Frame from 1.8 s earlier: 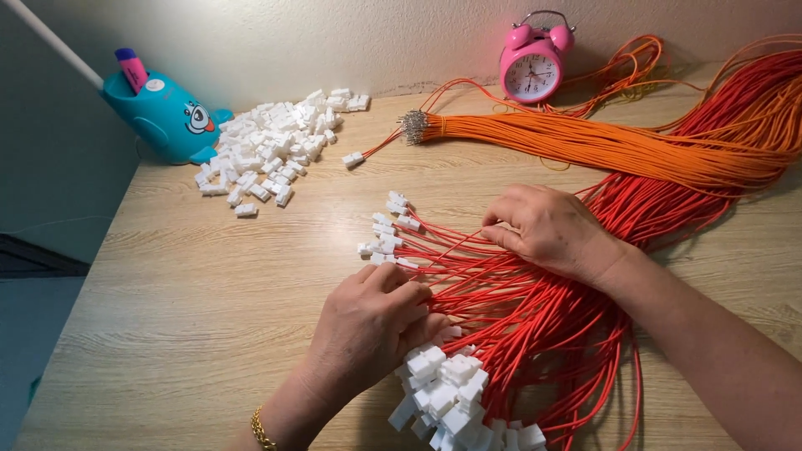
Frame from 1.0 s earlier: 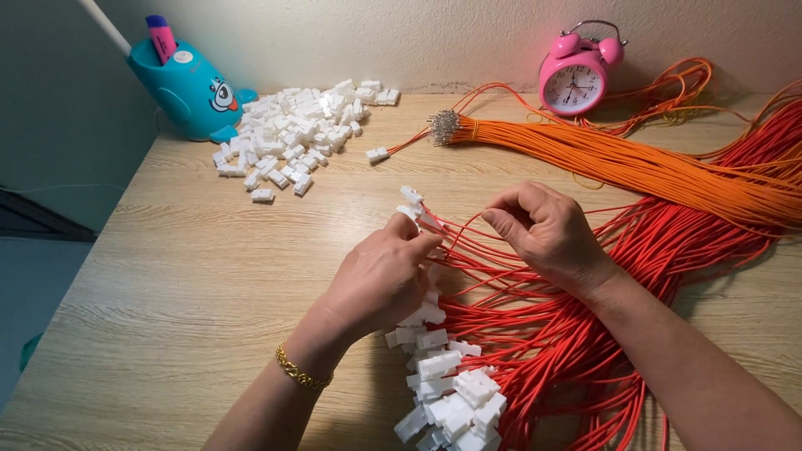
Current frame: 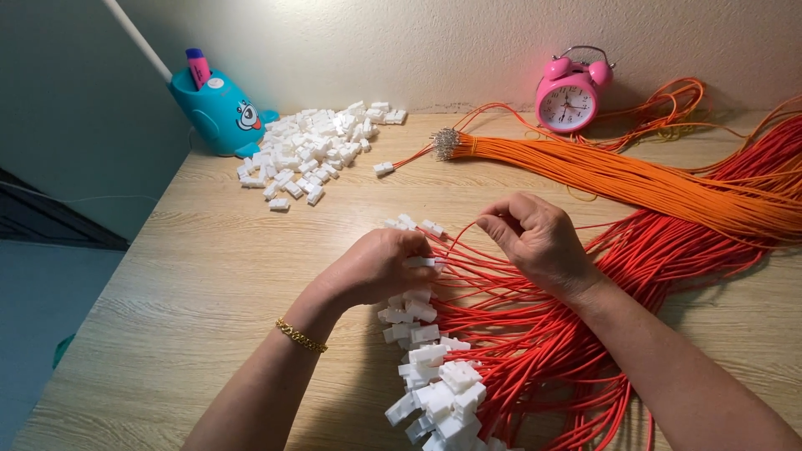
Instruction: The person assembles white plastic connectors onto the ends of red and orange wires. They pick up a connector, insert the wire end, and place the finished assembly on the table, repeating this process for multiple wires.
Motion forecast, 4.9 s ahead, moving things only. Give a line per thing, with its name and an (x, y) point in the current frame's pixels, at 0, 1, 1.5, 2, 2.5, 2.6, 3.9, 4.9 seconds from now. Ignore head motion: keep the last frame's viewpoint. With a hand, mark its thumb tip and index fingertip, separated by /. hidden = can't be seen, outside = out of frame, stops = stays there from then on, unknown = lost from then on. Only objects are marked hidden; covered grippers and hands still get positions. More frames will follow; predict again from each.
red wire with white connector: (471, 224) (482, 208) (506, 198) (490, 207) (511, 185) (526, 176) (484, 215) hidden
left hand: (435, 275)/(429, 264) (438, 228)/(435, 223) (419, 223)/(427, 229) (436, 234)/(431, 228) (443, 231)/(442, 236) (433, 229)/(432, 233) (422, 219)/(423, 208) (416, 213)/(419, 199)
right hand: (479, 216)/(478, 213) (505, 197)/(503, 205) (528, 182)/(519, 196) (508, 199)/(505, 210) (537, 179)/(533, 196) (538, 181)/(532, 193) (508, 218)/(504, 219) (496, 163)/(504, 131)

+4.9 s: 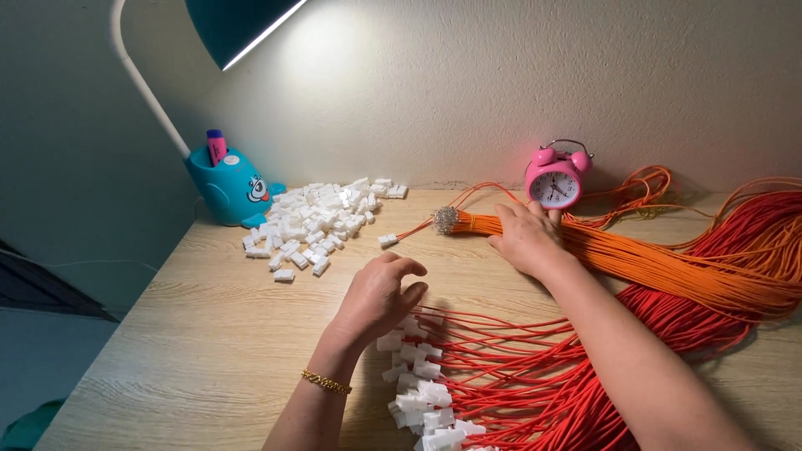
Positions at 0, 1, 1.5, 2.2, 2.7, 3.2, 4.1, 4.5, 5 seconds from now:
bundle of orange wires: (614, 254) (624, 279) (626, 285) (616, 302) (635, 328) (631, 342) (628, 345) (625, 344) (634, 340)
yellow rubber band: (472, 223) (472, 228) (477, 230) (469, 265) (470, 280) (459, 295) (462, 305) (450, 315) (401, 300)
left hand: (422, 288)/(423, 274) (478, 239)/(471, 235) (471, 240)/(466, 239) (468, 274)/(465, 271) (466, 291)/(464, 292) (453, 307)/(452, 305) (461, 320)/(463, 302) (437, 346)/(441, 268) (391, 343)/(420, 270)
right hand: (493, 238)/(498, 208) (496, 255)/(509, 232) (492, 256)/(509, 238) (489, 293)/(503, 264) (488, 303)/(506, 278) (483, 320)/(499, 295) (491, 306)/(474, 280) (495, 312)/(464, 285) (501, 314)/(474, 296)

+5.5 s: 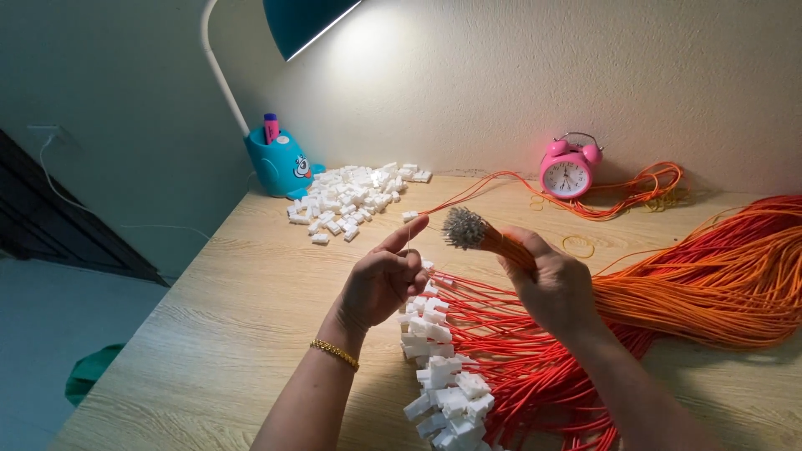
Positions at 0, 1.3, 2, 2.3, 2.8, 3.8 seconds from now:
bundle of orange wires: (620, 298) (622, 303) (633, 297) (632, 296) (635, 300) (654, 295)
yellow rubber band: (412, 241) (434, 241) (448, 241) (447, 245) hidden hidden
left hand: (404, 265)/(424, 218) (407, 245)/(418, 212) (455, 267)/(448, 217) (445, 270)/(447, 220) (421, 240)/(422, 238) (554, 215)/(552, 217)
right hand: (505, 262)/(501, 232) (500, 275)/(495, 247) (500, 280)/(504, 265) (500, 277)/(514, 280) (492, 262)/(503, 257) (488, 287)/(487, 278)

